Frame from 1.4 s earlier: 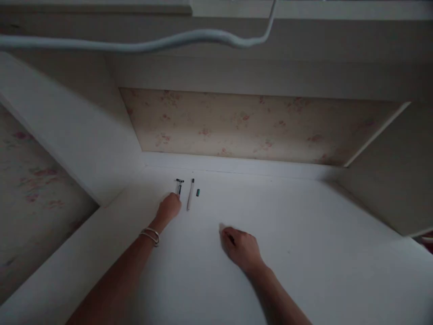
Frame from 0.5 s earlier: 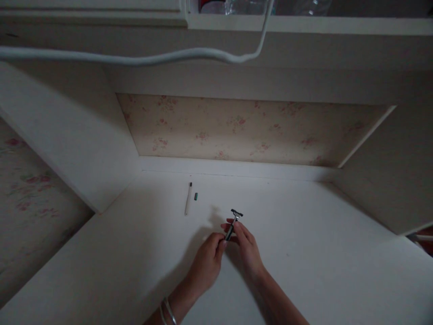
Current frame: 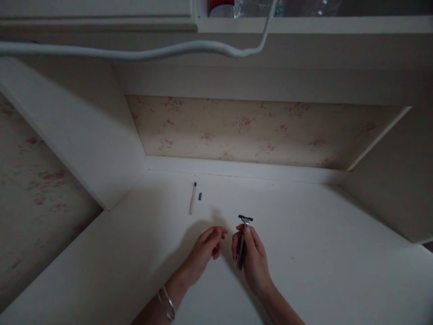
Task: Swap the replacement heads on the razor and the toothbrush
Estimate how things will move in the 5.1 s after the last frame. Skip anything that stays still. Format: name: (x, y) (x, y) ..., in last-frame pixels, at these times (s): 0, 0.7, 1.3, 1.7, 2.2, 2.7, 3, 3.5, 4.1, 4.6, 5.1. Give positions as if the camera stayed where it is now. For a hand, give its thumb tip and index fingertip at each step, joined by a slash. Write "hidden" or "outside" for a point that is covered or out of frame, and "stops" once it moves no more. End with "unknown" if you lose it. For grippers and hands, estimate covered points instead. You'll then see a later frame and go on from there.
black and silver razor handle: (242, 246) (227, 253) (226, 253) (235, 251) (241, 243) (240, 224) (238, 206) (233, 198) stops
green and black razor cartridge: (246, 218) (225, 232) (224, 233) (212, 221) (213, 222) (214, 225) (221, 232) (226, 241) (227, 242) (223, 238) (227, 240)
left hand: (220, 229)/(227, 233) (218, 234)/(229, 233) (218, 234)/(227, 233) (206, 222)/(216, 222) (206, 222)/(217, 224) (207, 225)/(218, 227) (220, 235)/(224, 230) (228, 254)/(224, 235) (230, 253)/(227, 235) (225, 245)/(221, 229) (229, 250)/(225, 232)
right hand: (246, 228)/(236, 230) (226, 245)/(222, 257) (225, 246)/(221, 258) (236, 245)/(227, 239) (243, 235)/(234, 227) (240, 223)/(239, 217) (238, 208)/(236, 211) (233, 198)/(233, 201) (232, 199)/(233, 201) (237, 218)/(233, 221) (232, 236)/(230, 243)

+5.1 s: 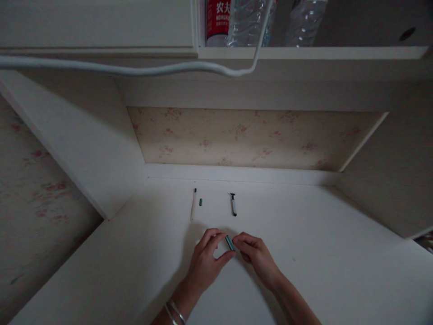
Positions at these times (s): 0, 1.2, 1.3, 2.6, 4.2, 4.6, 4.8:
green and black razor cartridge: (230, 243) (235, 253) (235, 253) (212, 223) stops
left hand: (232, 253)/(228, 236) (232, 251)/(235, 249) (232, 251)/(235, 249) (206, 229)/(208, 223) stops
right hand: (235, 239)/(233, 246) (236, 246)/(241, 256) (235, 246)/(241, 256) (192, 219)/(193, 217) unknown

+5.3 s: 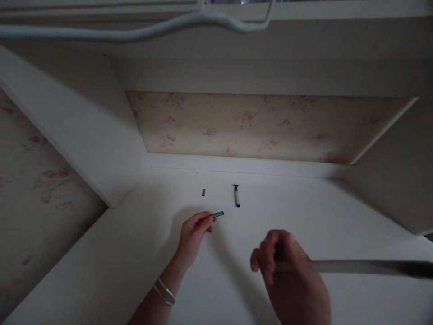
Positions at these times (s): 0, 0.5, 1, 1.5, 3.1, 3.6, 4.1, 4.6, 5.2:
white toothbrush: (352, 267) (227, 232) (227, 230) (222, 231) stops
right hand: (286, 231)/(272, 249) (227, 237)/(222, 243) (228, 235)/(222, 245) (225, 235)/(220, 250) (222, 234)/(218, 248) unknown

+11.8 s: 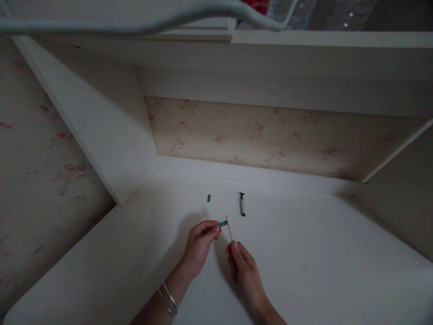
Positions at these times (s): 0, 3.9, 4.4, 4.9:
white toothbrush: (231, 238) (224, 245) stops
right hand: (232, 243)/(227, 256) (227, 251)/(223, 267) stops

